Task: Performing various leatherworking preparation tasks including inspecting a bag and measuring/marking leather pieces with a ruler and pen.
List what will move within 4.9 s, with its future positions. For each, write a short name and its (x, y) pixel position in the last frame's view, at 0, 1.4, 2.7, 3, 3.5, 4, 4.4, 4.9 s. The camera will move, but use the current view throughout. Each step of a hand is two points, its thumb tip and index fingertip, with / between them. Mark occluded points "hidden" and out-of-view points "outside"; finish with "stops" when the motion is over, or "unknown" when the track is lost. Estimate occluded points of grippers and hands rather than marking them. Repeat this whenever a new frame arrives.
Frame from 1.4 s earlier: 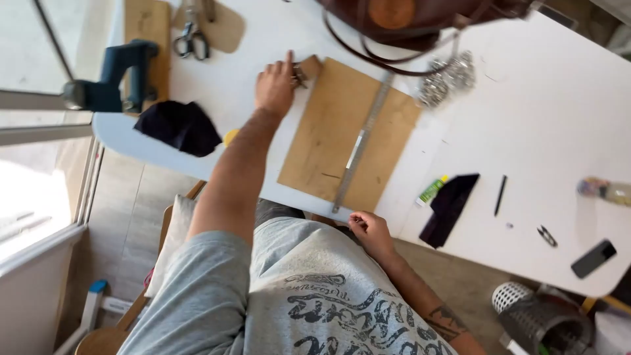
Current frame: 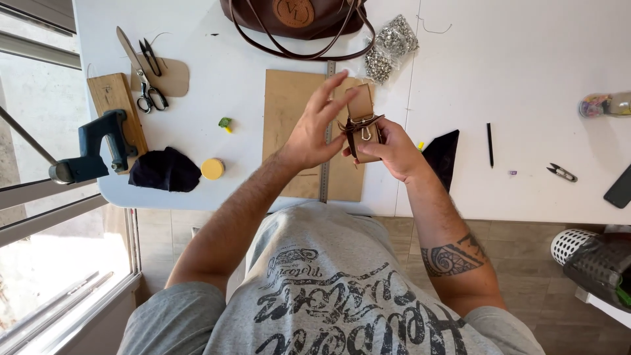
folded leather strap with clasps: (362, 123) (371, 133) (399, 59) (411, 43) (412, 36) outside outside (427, 11)
brown leather tote bag: (294, 16) (294, 16) (294, 16) (294, 16) (294, 16) (294, 16) outside outside
left hand: (343, 133)/(359, 88) (371, 149)/(375, 118) (392, 77)/(388, 58) (404, 86)/(405, 56) (393, 70)/(400, 33) outside outside outside
right hand: (352, 147)/(353, 126) (376, 141)/(377, 135) (419, 83)/(428, 76) (410, 60)/(413, 56) (420, 38)/(421, 35) outside outside outside

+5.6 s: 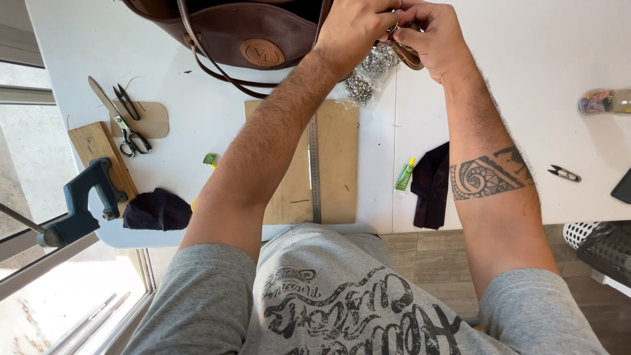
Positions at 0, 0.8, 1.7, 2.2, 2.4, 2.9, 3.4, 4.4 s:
folded leather strap with clasps: (406, 49) (404, 52) (400, 45) (405, 56) (408, 61) (382, 77) (377, 71) (377, 71)
brown leather tote bag: (242, 32) (240, 33) (242, 32) (243, 36) (243, 38) (247, 42) (260, 62) (286, 100)
left hand: (379, 16)/(395, 23) (383, 34)/(386, 26) (368, 36)/(378, 16) unknown
right hand: (393, 34)/(393, 29) (400, 34)/(401, 28) (392, 37)/(394, 32) (391, 38)/(395, 42) (391, 40)/(396, 47) (389, 48)/(374, 49) (403, 52)/(397, 46) (370, 143)/(381, 130)

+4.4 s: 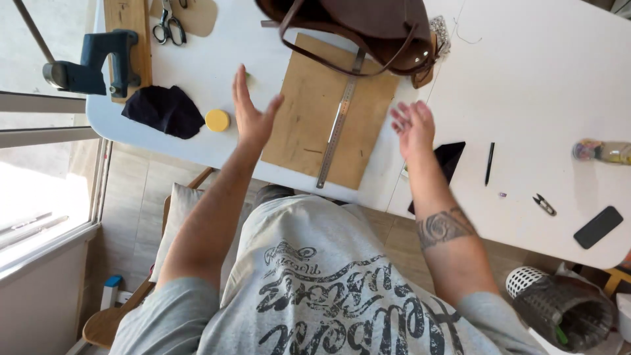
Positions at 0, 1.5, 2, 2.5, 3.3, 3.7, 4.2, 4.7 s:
folded leather strap with clasps: (425, 71) (425, 71) (425, 71) (425, 71) (443, 116) (439, 118) (444, 113) (452, 91)
brown leather tote bag: (360, 28) (394, 13) (340, 32) (345, 48) (315, 39) (313, 39) (321, 46) (321, 47)
right hand: (408, 108)/(417, 105) (548, 5)/(559, 16) (455, 48)/(448, 49) (471, 67)/(459, 54) (454, 102)/(450, 107) (450, 99)/(448, 99) (451, 96)/(455, 97) (461, 90)/(457, 89)

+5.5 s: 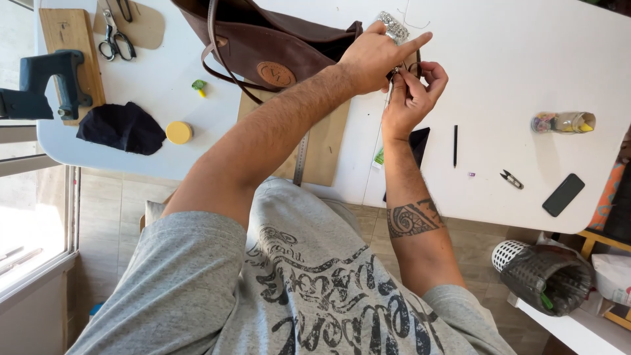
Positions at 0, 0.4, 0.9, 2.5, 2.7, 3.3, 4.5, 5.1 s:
folded leather strap with clasps: (409, 69) (391, 88) (388, 87) (396, 91) (394, 89) (446, 82) (293, 71) (305, 127)
brown leather tote bag: (269, 43) (267, 44) (268, 45) (268, 43) (268, 44) hidden (297, 41) (288, 41)
left hand: (388, 82)/(429, 36) (389, 73)/(430, 40) (383, 70)/(410, 54) (395, 66)/(415, 41) (392, 68)/(422, 25) unknown
right hand: (401, 73)/(395, 73) (399, 71)/(399, 76) (404, 67)/(402, 70) (400, 69)/(403, 75) (401, 64)/(400, 66) (468, 87)/(465, 83) (302, 89)/(295, 68) (316, 141)/(304, 114)

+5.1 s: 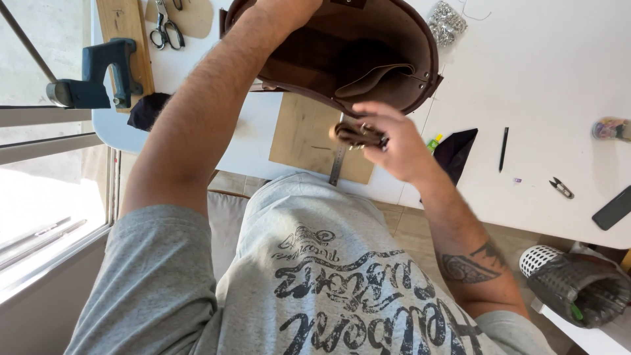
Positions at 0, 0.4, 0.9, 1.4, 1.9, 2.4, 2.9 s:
folded leather strap with clasps: (358, 134) (331, 30) (317, 44) (301, 61) hidden hidden hidden
brown leather tote bag: (344, 41) (338, 42) (333, 32) (328, 54) (318, 67) (324, 61) outside
right hand: (365, 147)/(355, 119) (344, 40)/(337, 16) (379, 18)/(374, 7) unknown

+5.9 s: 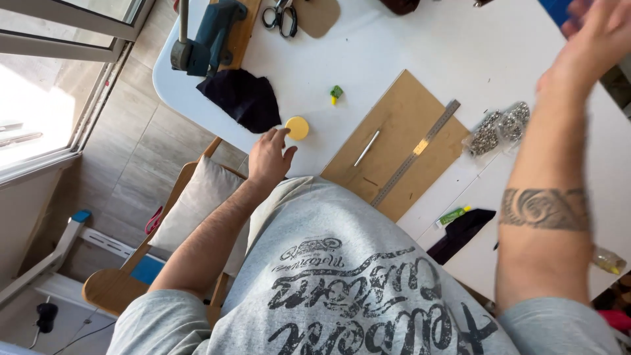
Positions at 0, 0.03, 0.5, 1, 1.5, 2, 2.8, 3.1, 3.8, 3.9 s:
small green and yellow bottle: (336, 95) (336, 95) (340, 87) (278, 48) (267, 40) stops
tan rectangular work board: (396, 146) (396, 146) (396, 146) (396, 146) (396, 146) (410, 152) (380, 116) (364, 107) (357, 93) (359, 94)
steel ruler: (416, 153) (416, 153) (416, 153) (416, 153) (416, 153) (413, 156) (385, 118) (368, 107) (359, 95) (360, 97)
silver pen: (367, 148) (367, 148) (367, 148) (367, 148) (367, 148) (372, 130) (366, 128) stops
round yellow-lidded jar: (297, 128) (297, 128) (297, 128) (297, 128) (297, 128) (297, 128) (298, 119) (270, 107) (251, 104) (258, 104)
crumpled dark cloth: (242, 99) (242, 99) (242, 99) (242, 99) (242, 99) (242, 99) (242, 99) (233, 81) stops
left hand: (294, 149)/(289, 130) (292, 147)/(285, 126) (334, 91)/(332, 89) (270, 52)/(280, 31) (363, 146)/(358, 119) (349, 138)/(347, 132) (292, 130)/(296, 104) (266, 114)/(263, 89) (253, 113)/(245, 86) (258, 112)/(251, 85)
right hand: (575, 30)/(571, 30) (575, 30)/(571, 30) (371, 206)/(368, 203) (404, 226)/(400, 223) (372, 210)/(377, 218) (414, 193)/(430, 189) (408, 151)/(419, 144) (393, 140)/(403, 132) (385, 129)/(395, 122) (386, 128)/(395, 122)

